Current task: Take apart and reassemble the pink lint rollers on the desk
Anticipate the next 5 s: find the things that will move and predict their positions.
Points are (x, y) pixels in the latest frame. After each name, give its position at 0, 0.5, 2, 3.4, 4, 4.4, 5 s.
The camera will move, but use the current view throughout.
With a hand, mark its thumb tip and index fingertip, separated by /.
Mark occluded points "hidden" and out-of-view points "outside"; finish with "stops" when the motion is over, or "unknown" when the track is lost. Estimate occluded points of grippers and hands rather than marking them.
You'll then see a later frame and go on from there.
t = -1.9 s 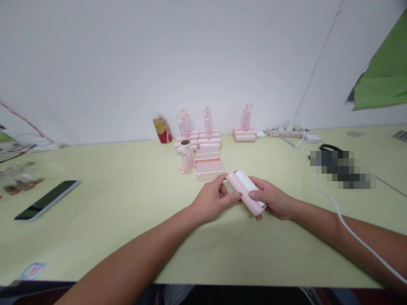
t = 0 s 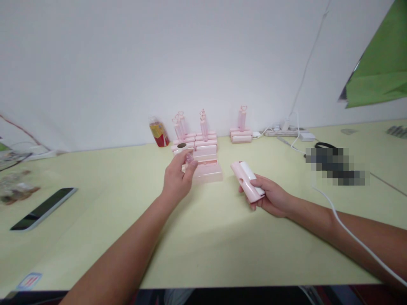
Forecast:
pink lint roller head with white roll: (247, 181) (246, 187) (246, 194) (245, 199) (251, 185) (252, 181) (253, 181)
clear roller handle: (189, 158) (229, 192) (230, 199) (227, 202) (223, 186) (225, 182) (227, 182)
pink handle cap with loop: (179, 175) (179, 175) (179, 175) (179, 175) (184, 171) (193, 178) (207, 181)
left hand: (196, 163)/(194, 153) (234, 198)/(230, 195) (236, 205)/(231, 205) (240, 209)/(231, 207) (186, 174)/(181, 173) (199, 179)/(195, 181) (214, 186)/(213, 183)
right hand: (249, 183)/(243, 180) (247, 191)/(240, 183) (246, 202)/(240, 184) (240, 205)/(237, 191) (245, 188)/(245, 183) (247, 183)/(247, 177) (247, 184)/(249, 174)

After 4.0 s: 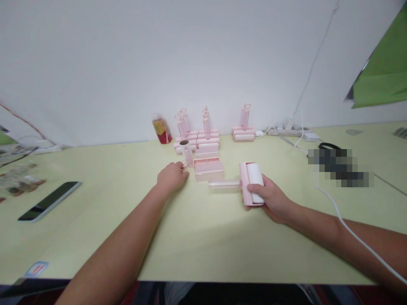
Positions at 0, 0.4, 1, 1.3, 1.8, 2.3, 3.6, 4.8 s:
pink lint roller head with white roll: (252, 184) (253, 179) (255, 180) (254, 178) (274, 185) (274, 189) (283, 193) (283, 192)
clear roller handle: (225, 184) (226, 180) (228, 180) (229, 179) (242, 200) (243, 207) hidden hidden
pink handle cap with loop: (185, 169) (194, 175) (208, 179) (210, 180) (229, 198) (232, 206) (245, 211) (245, 205)
left hand: (187, 171)/(182, 170) (200, 176)/(197, 178) (215, 183)/(214, 181) (220, 185)/(218, 184) (241, 205)/(241, 202) (239, 212)/(233, 213) (248, 212)/(239, 221) (249, 211)/(238, 212)
right hand: (246, 186)/(246, 181) (249, 181)/(249, 176) (249, 183)/(250, 173) (249, 182)/(257, 161) (245, 206)/(243, 201) (248, 213)/(250, 211) (246, 213)/(253, 212) (245, 209)/(253, 210)

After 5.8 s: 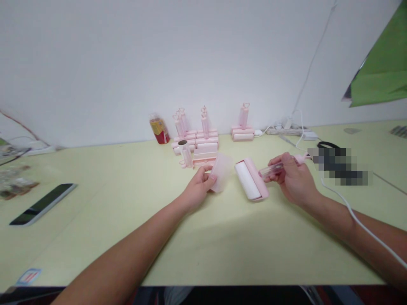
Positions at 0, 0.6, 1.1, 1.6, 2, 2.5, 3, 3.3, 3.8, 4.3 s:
pink lint roller head with white roll: (251, 180) (241, 177) (237, 178) (234, 181) (234, 172) (236, 141) (232, 143) stops
clear roller handle: (272, 170) (267, 173) (262, 175) (263, 178) (261, 151) (247, 122) (243, 124) stops
pink handle cap with loop: (301, 158) (300, 167) (293, 170) (291, 175) (278, 138) (249, 111) (245, 113) stops
translucent pink roller cover: (220, 173) (223, 175) (227, 180) (228, 180) (231, 176) (239, 144) (233, 145) stops
left hand: (219, 176)/(218, 170) (224, 181)/(224, 172) (229, 189)/(231, 170) (228, 180)/(232, 190) (226, 178)/(233, 191) (232, 188)/(235, 197) (234, 196)/(236, 199) (233, 195)/(235, 196) (233, 198)/(234, 198) (233, 203)/(235, 200)
right hand: (283, 155)/(273, 165) (281, 160)/(270, 167) (274, 166)/(264, 170) (255, 185)/(251, 175) (258, 157)/(257, 154) (245, 128)/(248, 130) (247, 131)/(252, 125) (240, 137)/(239, 133) (204, 152)/(201, 154) (189, 146)/(184, 145)

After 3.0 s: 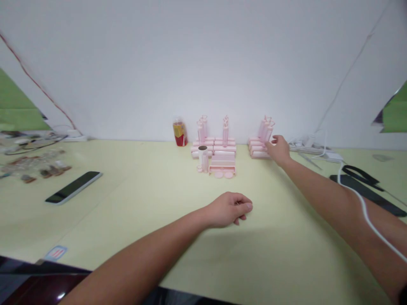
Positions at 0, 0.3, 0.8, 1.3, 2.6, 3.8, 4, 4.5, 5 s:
white adhesive roll: (203, 158) (203, 158) (203, 158) (203, 159) (211, 166) (227, 179) (230, 183) (235, 191) (235, 192)
round pink end cap: (229, 175) (229, 175) (229, 175) (229, 175) hidden (240, 188) (241, 184) (241, 171) (239, 173)
left hand: (254, 207)/(253, 210) (253, 206)/(252, 207) (253, 209)/(251, 209) (252, 213)/(252, 211) (211, 163)/(213, 167) (231, 177)/(229, 180) (235, 181)/(232, 184) (241, 191)/(233, 194) (242, 193)/(234, 194)
right hand: (267, 143)/(273, 137) (261, 148)/(260, 144) (223, 158)/(220, 159) (209, 150)/(203, 149) (229, 186)/(225, 182) (238, 193)/(239, 192) (237, 186)/(241, 189) (247, 172)/(244, 170) (244, 175)/(241, 174)

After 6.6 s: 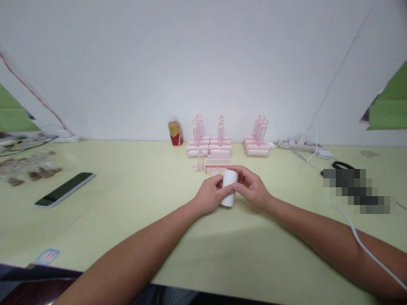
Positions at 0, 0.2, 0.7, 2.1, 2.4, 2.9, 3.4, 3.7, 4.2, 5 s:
white adhesive roll: (229, 187) (229, 189) (239, 192) (239, 176) (238, 175) (232, 175) (232, 176) (234, 172) (233, 171) (221, 176)
round pink end cap: (215, 173) (215, 173) (215, 173) (225, 184) (224, 182) (218, 171) (218, 170) (221, 166) hidden hidden
left hand: (235, 186)/(230, 186) (236, 188)/(228, 193) (221, 185)/(215, 174) (230, 189)/(224, 186) (230, 187)/(224, 184) (225, 176)/(221, 167) (222, 174)/(221, 163) (227, 179)/(210, 154) (231, 182)/(221, 160) (226, 173)/(214, 159)
right hand: (232, 186)/(228, 170) (231, 181)/(227, 173) (234, 174)/(231, 175) (249, 161)/(246, 163) (248, 162)/(245, 164) (239, 168)/(236, 170) (237, 172)/(229, 172) (240, 168)/(234, 170) (239, 170)/(232, 170) (235, 177)/(230, 168)

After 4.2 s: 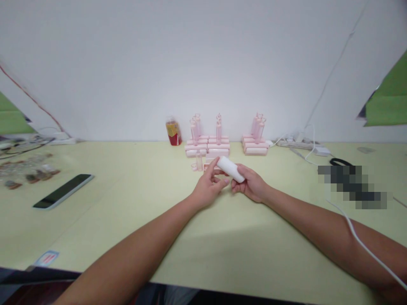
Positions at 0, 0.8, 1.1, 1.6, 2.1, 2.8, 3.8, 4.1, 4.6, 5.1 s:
white adhesive roll: (231, 169) (219, 175) (218, 173) (211, 168) (214, 174) (221, 179) (224, 183) (222, 184) (220, 185) (222, 176)
pink roller frame: (215, 167) (215, 167) (227, 165) (226, 177) (229, 185) (237, 200) (233, 194) (233, 194) (230, 195) (228, 187)
left hand: (229, 181)/(220, 159) (224, 172)/(213, 158) (223, 171)/(212, 157) (214, 165)/(202, 152) (216, 166)/(214, 160) (224, 172)/(218, 164) (228, 179)/(224, 166) (227, 179)/(224, 166) (225, 182)/(225, 166) (222, 182)/(228, 165)
right hand: (237, 169)/(230, 169) (234, 175)/(228, 167) (234, 173)/(233, 167) (237, 171)/(234, 168) (237, 168)/(235, 170) (228, 183)/(226, 182) (233, 177)/(230, 178) stops

